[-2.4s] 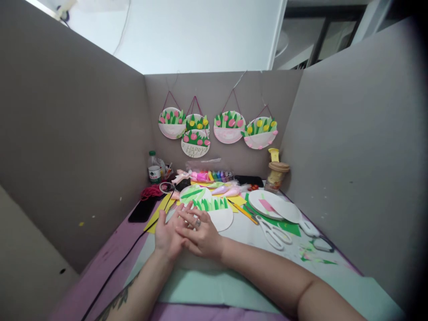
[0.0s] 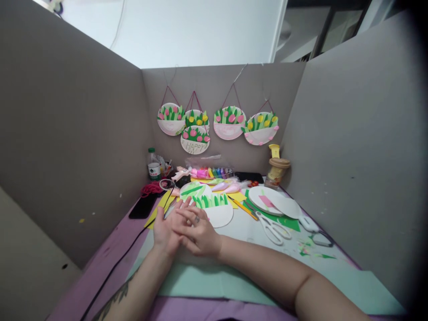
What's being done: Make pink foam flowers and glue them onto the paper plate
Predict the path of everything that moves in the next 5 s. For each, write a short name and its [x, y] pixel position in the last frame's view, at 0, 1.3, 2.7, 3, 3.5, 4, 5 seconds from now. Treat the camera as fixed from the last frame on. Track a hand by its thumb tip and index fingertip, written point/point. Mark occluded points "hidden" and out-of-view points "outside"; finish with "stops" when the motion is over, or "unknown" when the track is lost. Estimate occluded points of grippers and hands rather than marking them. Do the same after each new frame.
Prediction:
pink foam clay lump: hidden [176, 225] hidden hidden [186, 218] stops
left hand: [161, 204]/[181, 197] [165, 199]/[167, 196] [175, 220]/[176, 221] [175, 218]/[176, 220] [189, 217]/[186, 217] stops
right hand: [180, 241]/[174, 232] [193, 213]/[191, 215] [193, 216]/[189, 218] [193, 217]/[188, 219] [188, 217]/[186, 214] [190, 216]/[189, 218] [189, 215]/[190, 218]

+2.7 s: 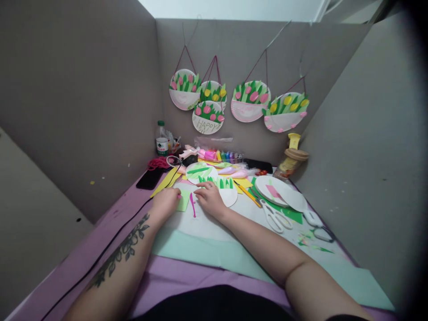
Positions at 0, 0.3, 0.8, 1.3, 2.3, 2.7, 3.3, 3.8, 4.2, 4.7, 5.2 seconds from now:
small pink foam clay petal: hidden hidden hidden hidden hidden hidden hidden hidden [198, 187] [190, 187] hidden
left hand: [179, 195]/[179, 196] [179, 193]/[179, 195] [193, 193]/[191, 193] [194, 194]/[192, 195] [194, 194]/[192, 193] [192, 193]/[192, 193] [194, 192]/[194, 191] [196, 195]/[195, 195] [181, 196]/[182, 195] [186, 176]/[201, 177] [174, 177]/[193, 175]
right hand: [197, 194]/[193, 194] [197, 194]/[192, 195] [193, 193]/[191, 190] [194, 193]/[193, 195] [194, 191]/[195, 194] [194, 192]/[194, 194] [195, 193]/[193, 191] [198, 193]/[195, 196] [199, 188]/[197, 189] [193, 194]/[187, 193] [187, 208]/[182, 195]

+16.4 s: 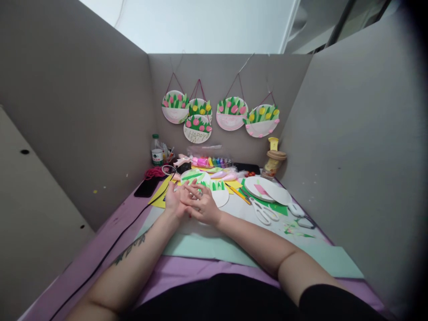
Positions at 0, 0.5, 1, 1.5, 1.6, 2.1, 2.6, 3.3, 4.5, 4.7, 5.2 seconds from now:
small pink foam clay petal: hidden [184, 200] [184, 200] [185, 200] [185, 200] hidden hidden [189, 205] stops
left hand: [171, 180]/[189, 177] [167, 180]/[185, 175] [167, 180]/[186, 176] [168, 179]/[186, 176] [167, 179]/[185, 175] [172, 179]/[189, 177] [185, 187]/[187, 184] [187, 203]/[189, 205] [176, 206]/[175, 204] [180, 199]/[179, 200] [195, 197]/[189, 196]
right hand: [186, 209]/[182, 203] [187, 209]/[183, 201] [186, 212]/[181, 203] [187, 210]/[183, 201] [188, 210]/[183, 202] [189, 201]/[187, 200] [196, 198]/[194, 199] [193, 204]/[191, 205] [197, 203]/[192, 203] [197, 200]/[192, 199] [194, 195]/[192, 195]

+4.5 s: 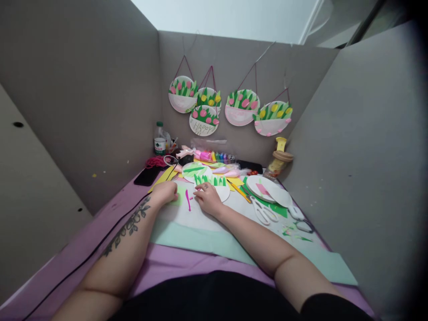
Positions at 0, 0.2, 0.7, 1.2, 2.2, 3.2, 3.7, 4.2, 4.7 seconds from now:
left hand: [175, 197]/[174, 195] [180, 190]/[178, 191] [196, 190]/[190, 189] [197, 190]/[192, 190] [197, 189]/[193, 189] [197, 189]/[195, 188] [197, 189]/[195, 188] [192, 184]/[191, 184] [185, 169]/[192, 170]
right hand: [196, 196]/[192, 195] [197, 193]/[192, 191] [195, 188]/[193, 188] [197, 188]/[195, 191] [197, 189]/[196, 190] [198, 189]/[198, 189] [198, 189]/[197, 189] [206, 185]/[206, 187] [191, 190]/[189, 191]

